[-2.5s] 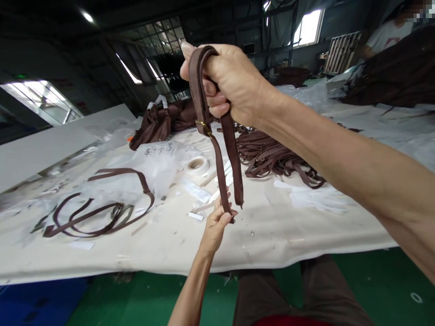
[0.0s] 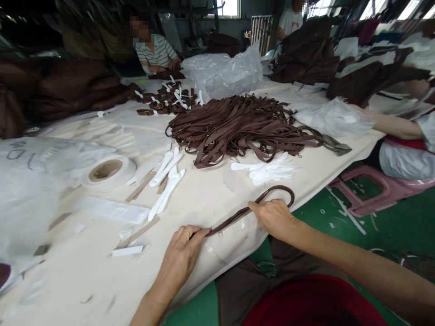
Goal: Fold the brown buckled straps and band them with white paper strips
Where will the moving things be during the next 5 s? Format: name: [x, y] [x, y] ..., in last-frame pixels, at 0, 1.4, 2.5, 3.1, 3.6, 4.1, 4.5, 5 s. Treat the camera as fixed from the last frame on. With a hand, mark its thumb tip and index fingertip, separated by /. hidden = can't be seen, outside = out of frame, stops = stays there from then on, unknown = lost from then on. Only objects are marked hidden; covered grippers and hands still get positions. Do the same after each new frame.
brown buckled strap: [245, 211] [216, 216] [219, 219] [214, 216] [221, 214] [203, 206] [191, 206] [252, 201]
white paper strip: hidden hidden hidden hidden hidden [264, 168] [259, 150] [251, 210]
left hand: [201, 241]/[210, 231] [204, 239]/[210, 235] [209, 226]/[215, 227] [214, 223]/[214, 210] [211, 221]/[212, 216] [199, 217]/[197, 213] [203, 208]/[200, 206] [248, 219]/[235, 204]
right hand: [260, 213]/[254, 211] [235, 216]/[228, 223] [222, 237]/[216, 205] [216, 220]/[219, 215] [253, 183]/[246, 184] [264, 170]/[264, 172] [263, 154]/[264, 152] [246, 207]/[251, 212]

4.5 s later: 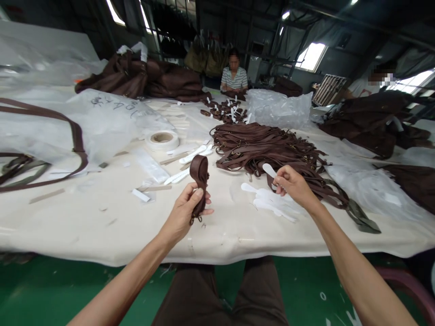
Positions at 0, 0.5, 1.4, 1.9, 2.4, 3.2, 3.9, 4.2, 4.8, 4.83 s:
brown buckled strap: [199, 186] [245, 210] [237, 221] [227, 221] [222, 221] [232, 226] [234, 231] [236, 229] [231, 159] [227, 133]
white paper strip: [273, 175] [240, 219] [227, 231] [233, 223] [229, 223] [228, 226] [225, 219] [227, 211] [236, 142] [241, 121]
left hand: [207, 191]/[205, 191] [233, 220]/[230, 205] [222, 222]/[227, 216] [221, 223]/[227, 214] [221, 223]/[225, 217] [221, 224]/[225, 220] [221, 229]/[228, 222] [227, 224]/[227, 230] [194, 204]/[204, 203] [192, 203]/[202, 202]
right hand: [275, 180]/[277, 180] [237, 213]/[239, 222] [229, 245]/[232, 258] [233, 224]/[235, 226] [229, 224]/[235, 216] [231, 215]/[227, 218] [224, 201]/[225, 204] [225, 197]/[226, 203] [242, 132]/[244, 134] [249, 116]/[250, 117]

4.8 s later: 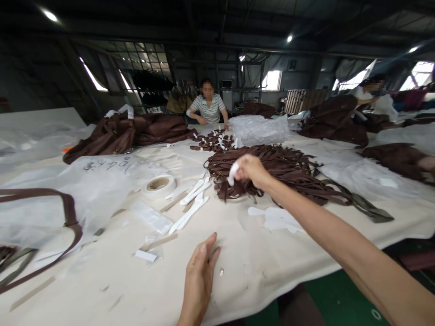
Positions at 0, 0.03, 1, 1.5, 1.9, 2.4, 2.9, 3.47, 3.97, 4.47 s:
brown buckled strap: [232, 189] [223, 166] hidden hidden hidden hidden hidden hidden hidden hidden
white paper strip: [233, 172] [233, 152] hidden hidden hidden hidden hidden hidden hidden hidden
brown buckled strap: hidden hidden hidden [242, 182] [244, 180] [247, 179] [242, 119] [238, 125] [219, 178] [182, 156]
left hand: [207, 248]/[217, 243] [205, 247]/[215, 243] [232, 201]/[233, 201] [236, 187]/[235, 192] [234, 188]/[229, 195] [229, 204]/[225, 211] [237, 143]/[238, 139] [225, 180]/[232, 180] [160, 289]/[171, 294] unknown
right hand: [236, 161]/[238, 163] [239, 146]/[239, 147] [264, 193]/[263, 197] [274, 186]/[268, 187] [270, 169]/[263, 161] [284, 155]/[275, 153] [248, 104]/[240, 103] [258, 96]/[249, 98] [245, 130]/[247, 133] [198, 133]/[198, 135]

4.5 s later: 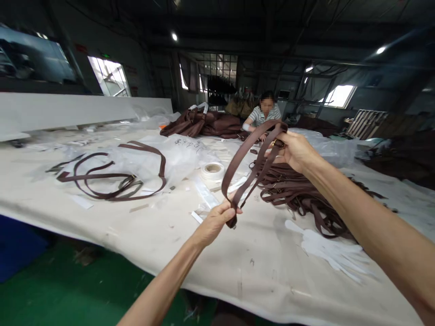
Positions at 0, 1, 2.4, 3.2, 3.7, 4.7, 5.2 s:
brown buckled strap: [253, 149] [273, 255] [256, 252] [263, 254] [243, 256] [249, 250] [250, 245]
right hand: [272, 134]/[271, 136] [328, 284]/[328, 288] [288, 265]/[274, 256] [277, 264]/[281, 274] [258, 251]/[255, 252] [262, 248]/[258, 255] [262, 245]/[256, 244]

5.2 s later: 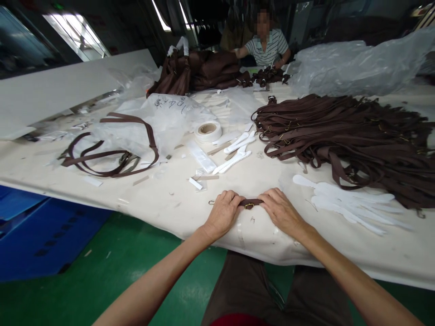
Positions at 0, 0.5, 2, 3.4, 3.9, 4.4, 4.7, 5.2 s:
brown buckled strap: [249, 204] [226, 178] [249, 177] [294, 213] [296, 210] [298, 207] [289, 209] [290, 206]
white paper strip: hidden hidden [345, 152] [291, 235] [287, 221] [284, 208] [280, 217] [281, 214]
left hand: [242, 206]/[245, 201] [225, 179]/[230, 183] [251, 184]/[251, 186] [288, 221]/[279, 221] unknown
right hand: [261, 203]/[256, 203] [299, 208]/[291, 206] [336, 141]/[352, 149] [287, 225]/[291, 223] unknown

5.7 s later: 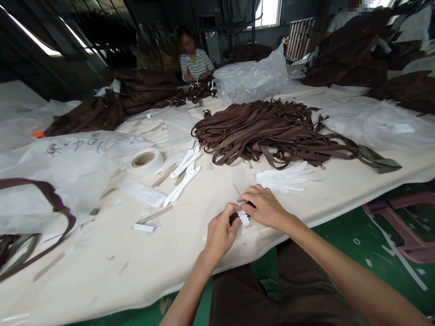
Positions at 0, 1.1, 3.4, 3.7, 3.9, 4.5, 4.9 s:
white paper strip: [243, 217] [238, 203] hidden hidden hidden hidden hidden
brown buckled strap: hidden hidden hidden hidden [270, 104] outside hidden
left hand: [236, 220]/[238, 212] [245, 221]/[247, 216] unknown
right hand: [245, 206]/[240, 206] [233, 190]/[237, 194] [271, 136]/[268, 134] [274, 133]/[273, 136] [272, 104]/[275, 107] outside unknown

